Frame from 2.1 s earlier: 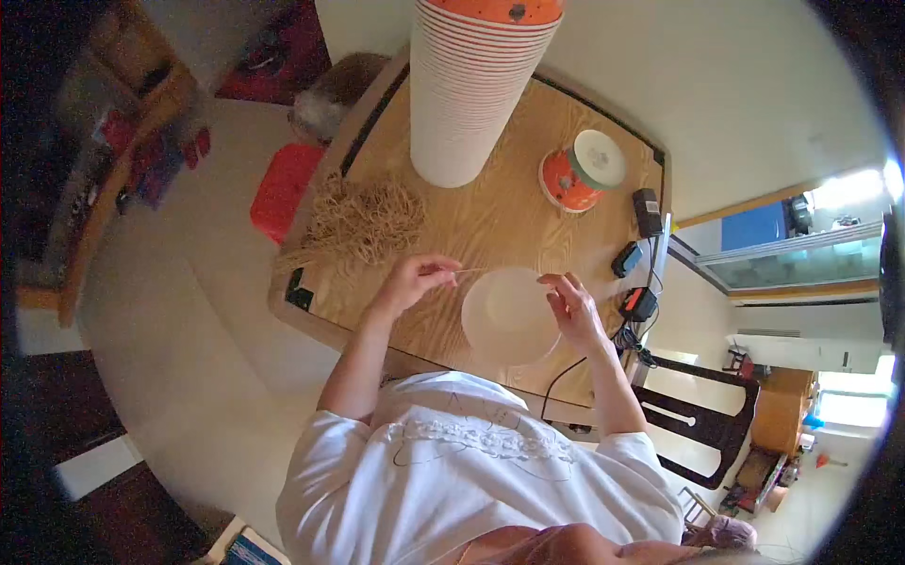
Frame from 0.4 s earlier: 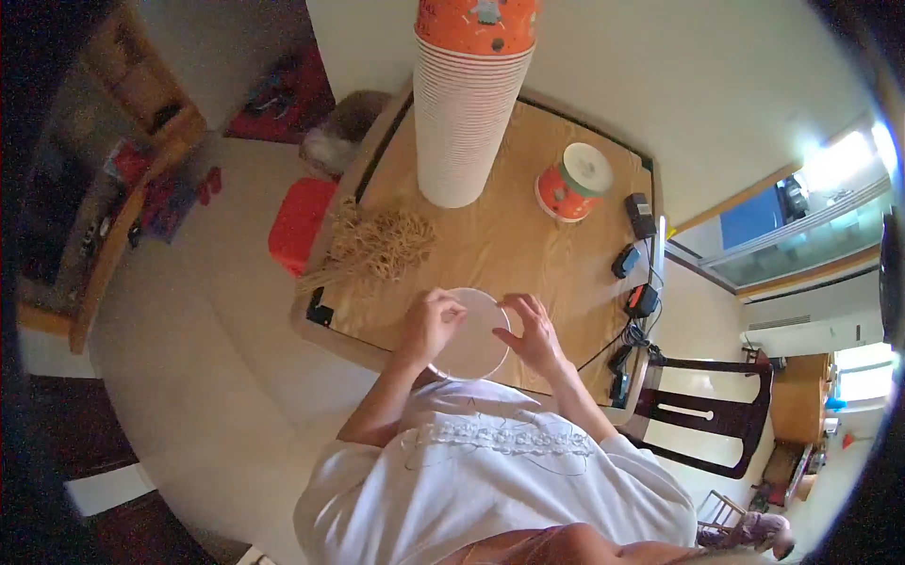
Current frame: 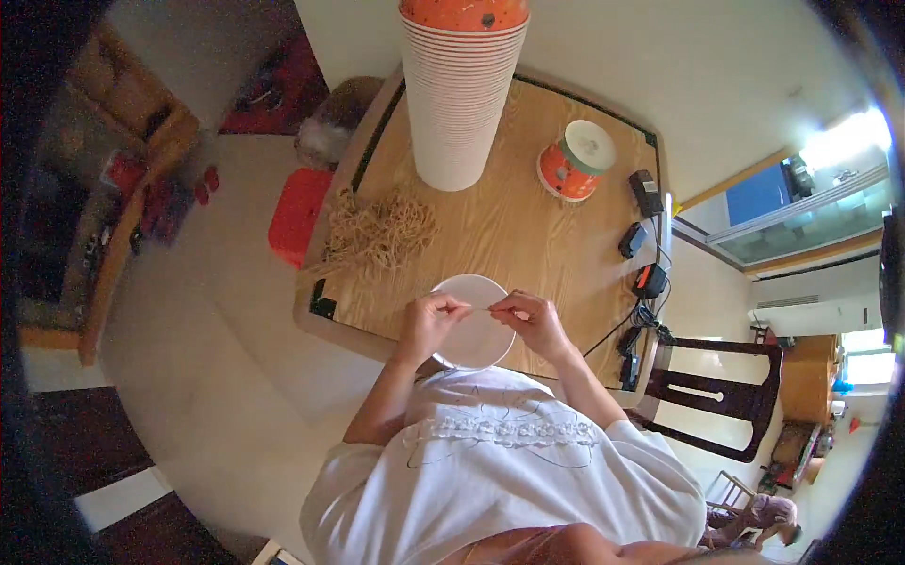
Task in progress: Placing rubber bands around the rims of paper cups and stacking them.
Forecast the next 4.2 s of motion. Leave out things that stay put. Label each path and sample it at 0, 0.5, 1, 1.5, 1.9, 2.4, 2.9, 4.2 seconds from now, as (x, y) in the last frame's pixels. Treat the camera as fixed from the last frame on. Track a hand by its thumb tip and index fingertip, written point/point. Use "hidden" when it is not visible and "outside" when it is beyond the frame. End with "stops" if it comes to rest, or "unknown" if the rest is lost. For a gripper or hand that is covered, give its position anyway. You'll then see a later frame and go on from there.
piece of tan twine: (479, 309) (503, 295) (504, 300) (504, 293) (502, 293) (503, 292) (496, 287) (493, 274)
left hand: (466, 310)/(464, 310) (503, 300)/(493, 287) (491, 302)/(489, 301) (499, 301)/(498, 298) (497, 300)/(496, 297) (496, 299)/(495, 293) (485, 294)/(481, 291) (472, 278)/(480, 262)
right hand: (498, 316)/(495, 311) (502, 309)/(497, 302) (521, 300)/(519, 285) (508, 298)/(509, 297) (509, 296)/(507, 291) (509, 292)/(509, 292) (509, 275)/(506, 280) (504, 278)/(502, 280)

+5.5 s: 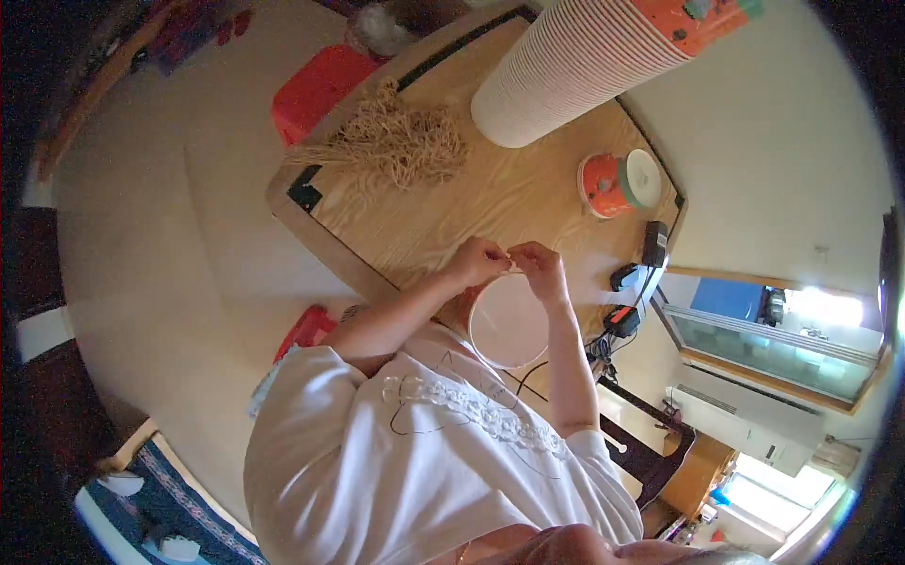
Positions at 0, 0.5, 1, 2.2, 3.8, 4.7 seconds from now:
piece of tan twine: (511, 266) (513, 267) (514, 275) (515, 277) (513, 280) (520, 282)
right hand: (514, 255)/(512, 254) (520, 256)/(520, 257) (520, 262)/(519, 263) (524, 274)/(527, 272) (522, 282)/(519, 282) (528, 277)/(531, 276)

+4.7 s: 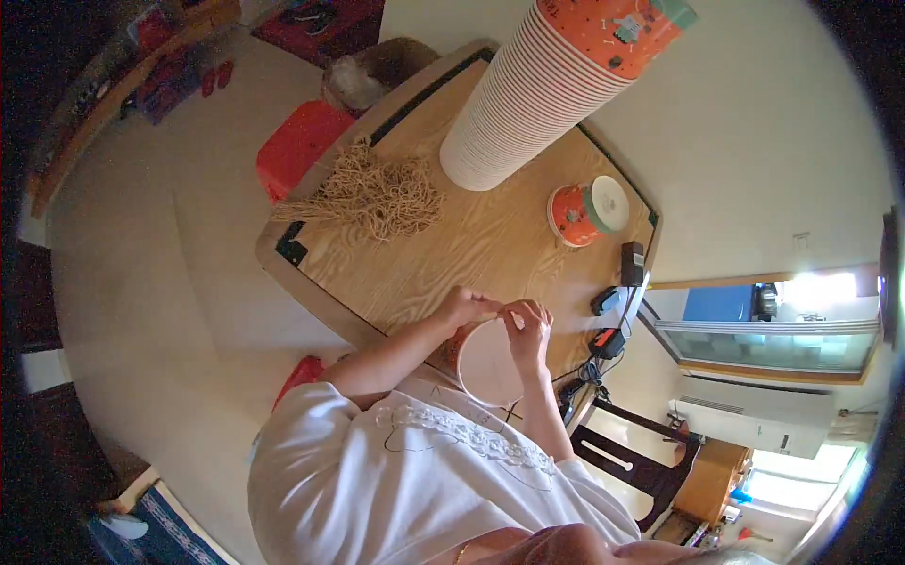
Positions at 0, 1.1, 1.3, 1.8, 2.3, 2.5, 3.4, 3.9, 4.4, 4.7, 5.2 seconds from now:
piece of tan twine: (499, 316) (494, 319) (495, 317) (496, 318) (492, 314) (491, 314) (490, 317) (488, 334) stops
left hand: (499, 306)/(493, 309) (494, 304)/(490, 300) (493, 303)/(489, 299) (493, 305)/(492, 302) (487, 295)/(486, 297) (487, 293)/(487, 295) (488, 304)/(490, 291) (490, 304)/(488, 298) (483, 297)/(483, 296) stops

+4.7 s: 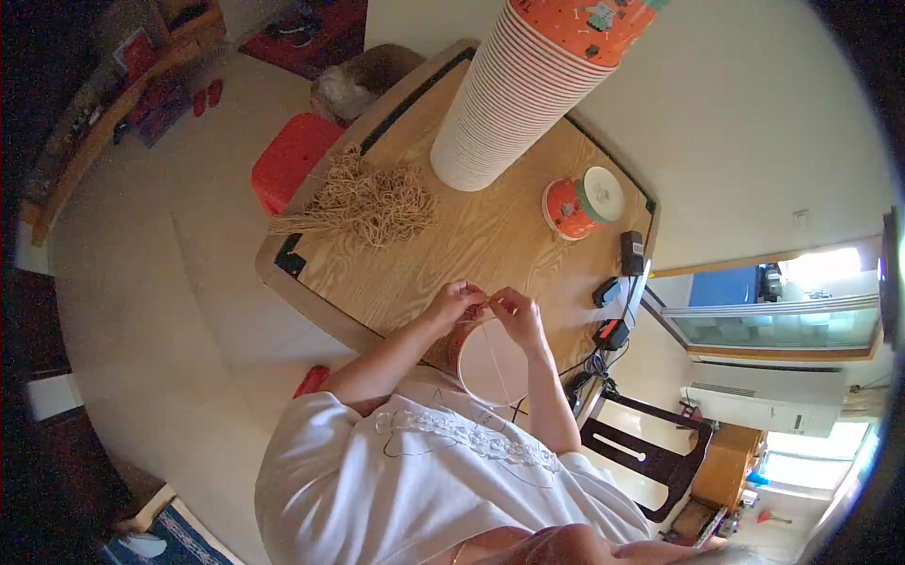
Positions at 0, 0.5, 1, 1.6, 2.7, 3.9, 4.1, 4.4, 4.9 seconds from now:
piece of tan twine: (486, 332) (488, 332) (490, 330) (490, 329) (488, 331) (492, 328) (491, 299) (488, 318) (505, 296)
left hand: (482, 295)/(482, 294) (481, 294)/(481, 295) (487, 299)/(485, 294) (485, 298)/(483, 297) (480, 306)/(477, 309) (487, 308)/(484, 311) (483, 303)/(480, 310) (486, 300)/(484, 305) (476, 321)/(475, 315)
right hand: (494, 304)/(495, 301) (493, 302)/(494, 298) (494, 302)/(494, 300) (496, 302)/(495, 299) (493, 303)/(492, 299) (492, 300)/(492, 298) (498, 293)/(504, 290) (491, 311)/(501, 307) (520, 285)/(520, 288)

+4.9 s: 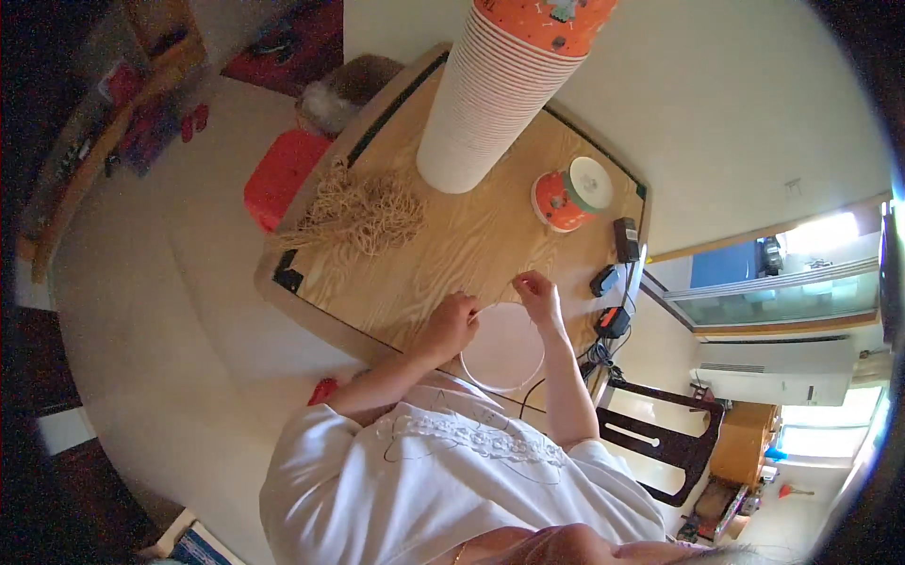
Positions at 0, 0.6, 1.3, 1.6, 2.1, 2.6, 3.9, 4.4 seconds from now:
piece of tan twine: (501, 292) (502, 297) (506, 301) (505, 300) (510, 307) (514, 302) (510, 320) (504, 308)
left hand: (474, 320)/(472, 314) (493, 296)/(490, 293) (497, 295)/(497, 291) (495, 291)/(495, 289) (496, 300)/(493, 297) (491, 299)/(491, 300) (492, 297)/(494, 302) (497, 301)/(498, 304)
right hand: (515, 281)/(515, 284) (508, 292)/(509, 293) (507, 297)/(507, 297) (507, 297)/(507, 298) (514, 298)/(515, 299) (524, 299)/(526, 300) (506, 294)/(504, 296) (507, 295)/(505, 298)

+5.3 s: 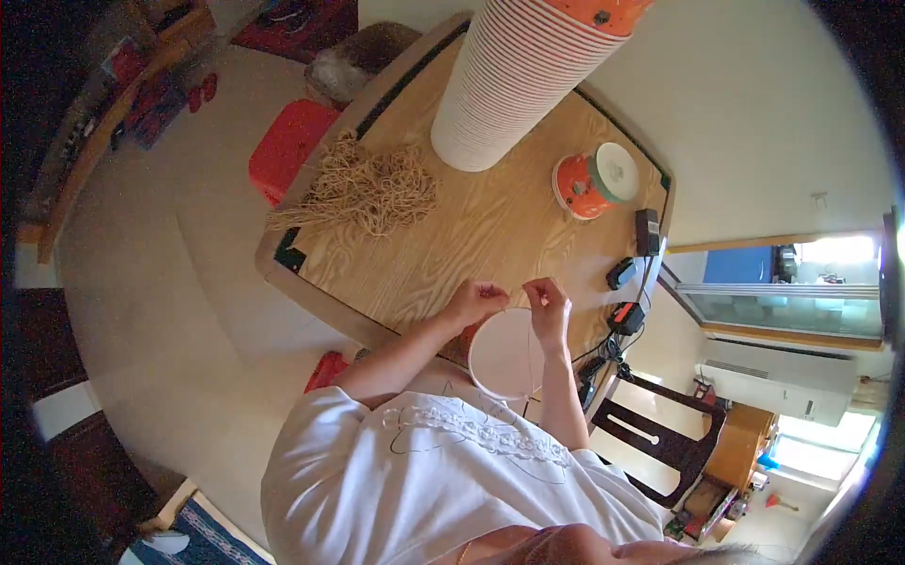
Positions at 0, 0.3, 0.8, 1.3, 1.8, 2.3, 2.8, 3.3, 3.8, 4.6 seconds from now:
orange paper cup with white interior: (505, 352) (531, 343) (514, 344) (510, 339) (510, 353) (510, 355) (511, 355) (505, 350) stops
piece of tan twine: (525, 308) (545, 302) (532, 301) (519, 310) (521, 303) (524, 307) (527, 310) (519, 322) (526, 314) (524, 313)
left hand: (506, 300)/(505, 300) (503, 313)/(500, 314) (506, 306)/(510, 298) (507, 324)/(522, 312) (518, 305)/(516, 302) (526, 305)/(522, 305) (512, 318)/(509, 313) (509, 326)/(512, 320) (523, 316)/(522, 308) (518, 314)/(514, 308)
right hand: (529, 288)/(530, 288) (558, 276)/(556, 279) (544, 281)/(544, 281) (526, 304)/(527, 305) (531, 304)/(527, 301) (535, 303)/(533, 302) (548, 295)/(545, 288) (525, 311)/(528, 310) (531, 309)/(529, 307) (534, 307)/(532, 308)

